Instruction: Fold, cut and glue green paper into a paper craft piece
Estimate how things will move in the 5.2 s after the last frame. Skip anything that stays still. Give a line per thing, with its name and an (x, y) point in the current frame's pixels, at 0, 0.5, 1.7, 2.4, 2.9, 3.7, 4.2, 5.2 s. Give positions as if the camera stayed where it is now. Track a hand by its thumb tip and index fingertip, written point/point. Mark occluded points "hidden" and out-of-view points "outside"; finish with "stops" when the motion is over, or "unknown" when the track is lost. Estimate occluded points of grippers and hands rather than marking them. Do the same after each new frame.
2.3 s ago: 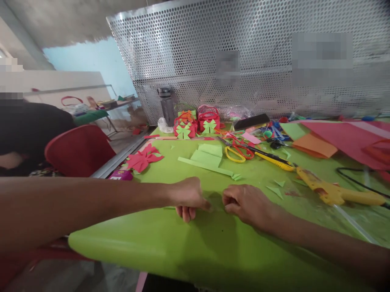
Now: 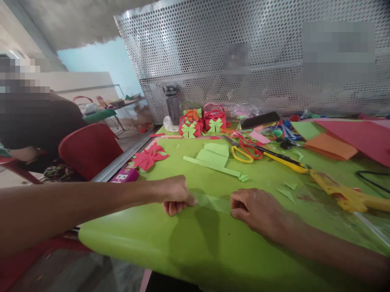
green paper strip: (212, 203) (204, 200) (230, 205) (228, 208) (224, 209) (224, 208) (225, 209) (234, 210)
left hand: (199, 206)/(186, 209) (177, 199)/(160, 204) (216, 212)/(219, 212) (215, 214)/(215, 217) (211, 208)/(208, 219) (210, 194)/(202, 208) (210, 196)/(203, 206) (208, 208)/(232, 211)
right hand: (239, 212)/(237, 216) (239, 212)/(238, 216) (272, 222)/(261, 225) (253, 220)/(252, 226) (246, 219)/(246, 229) (248, 211)/(251, 220) (249, 210)/(252, 219) (260, 208)/(262, 217)

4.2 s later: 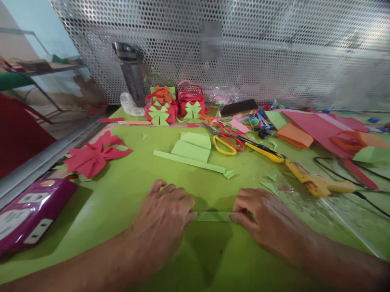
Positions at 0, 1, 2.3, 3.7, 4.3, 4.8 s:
green paper strip: (211, 217) (220, 214) (207, 214) (208, 215) (203, 216) (203, 215)
left hand: (193, 205)/(184, 219) (190, 217)/(218, 216) (187, 221)/(201, 221) (187, 225)/(201, 219) (187, 224)/(183, 229) (186, 223)/(183, 229)
right hand: (236, 212)/(240, 222) (247, 207)/(249, 217) (211, 217)/(231, 217) (214, 213)/(231, 218) (223, 206)/(240, 217) (221, 214)/(239, 221)

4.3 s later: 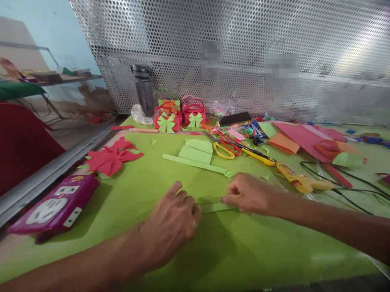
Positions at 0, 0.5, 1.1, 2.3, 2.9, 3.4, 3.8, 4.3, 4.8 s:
green paper strip: (209, 208) (209, 208) (213, 204) (192, 204) (190, 205) (190, 204) (193, 202) (191, 202) (184, 204)
left hand: (195, 215)/(192, 219) (194, 214)/(192, 220) (198, 210)/(203, 209) (174, 203)/(171, 212) (168, 200)/(164, 210) (166, 200)/(164, 208) (179, 209)/(194, 204) (168, 217)/(196, 206) (129, 222)/(162, 207)
right hand: (226, 200)/(240, 208) (224, 208)/(239, 212) (230, 196)/(230, 197) (211, 205)/(215, 213) (211, 201)/(215, 209) (217, 199)/(214, 206) (212, 210)/(208, 211) (222, 210)/(205, 207) (223, 210)/(204, 205)

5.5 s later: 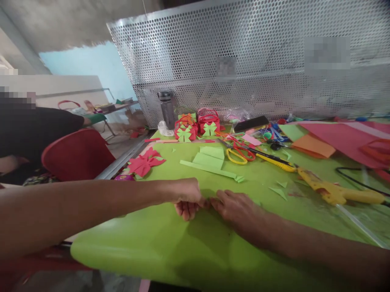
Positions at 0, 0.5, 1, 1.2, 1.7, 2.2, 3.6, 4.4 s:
green paper strip: (207, 200) (204, 201) (198, 201) (197, 201) (212, 202) (212, 203) (218, 203) (205, 202)
left hand: (209, 209)/(197, 212) (201, 207)/(189, 211) (186, 206)/(170, 211) (172, 201)/(156, 207) (210, 202)/(201, 203) (210, 202)/(199, 202) (217, 206)/(204, 208) (183, 204)/(171, 204)
right hand: (225, 213)/(213, 207) (226, 211)/(214, 207) (227, 209)/(215, 207) (228, 208)/(214, 205) (235, 215)/(223, 212) (240, 219)/(228, 214) (237, 216)/(229, 213) (238, 214)/(227, 212)

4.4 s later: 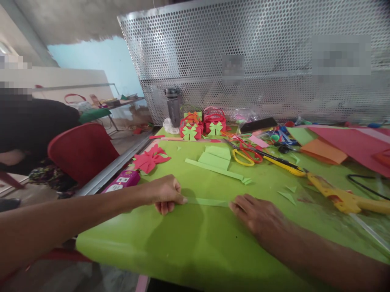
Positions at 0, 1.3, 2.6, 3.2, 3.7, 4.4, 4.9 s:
green paper strip: (210, 202) (222, 190) (230, 168) (257, 193) (280, 214) stops
green paper strip: (214, 169) (214, 169) (214, 169) (214, 169) (213, 168) (216, 184) (216, 184)
left hand: (188, 203)/(176, 202) (209, 199)/(214, 201) (225, 182)/(219, 191) (218, 174)/(211, 184) (203, 161)/(205, 154) (220, 145)/(219, 141) (214, 146)/(211, 149)
right hand: (244, 216)/(233, 213) (234, 198)/(234, 200) (234, 156)/(228, 168) unknown

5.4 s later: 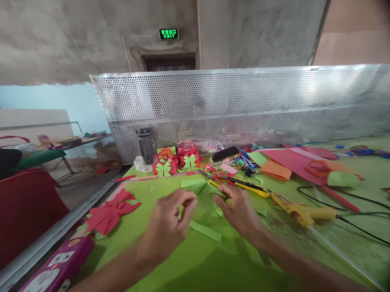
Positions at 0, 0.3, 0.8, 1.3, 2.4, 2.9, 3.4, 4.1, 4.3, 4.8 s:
folded green paper sheet: (198, 199) (202, 200) (197, 205) (187, 205) (190, 206) (191, 206) (191, 205) (191, 207) (196, 205) (191, 194)
left hand: (192, 197)/(194, 197) (195, 202)/(196, 200) (193, 210)/(192, 211) (191, 210)/(194, 212) (192, 212)/(198, 211) (189, 211)/(197, 210) (189, 210)/(197, 210) (192, 218)/(202, 209) (192, 218)/(196, 199) (195, 213)/(193, 193)
right hand: (214, 195)/(223, 204) (209, 203)/(211, 207) (206, 209)/(205, 206) (209, 213)/(209, 205) (207, 213)/(204, 212) (207, 211)/(204, 211) (207, 210)/(205, 213) (207, 211)/(205, 221) (206, 207)/(207, 216) (202, 205)/(209, 219)

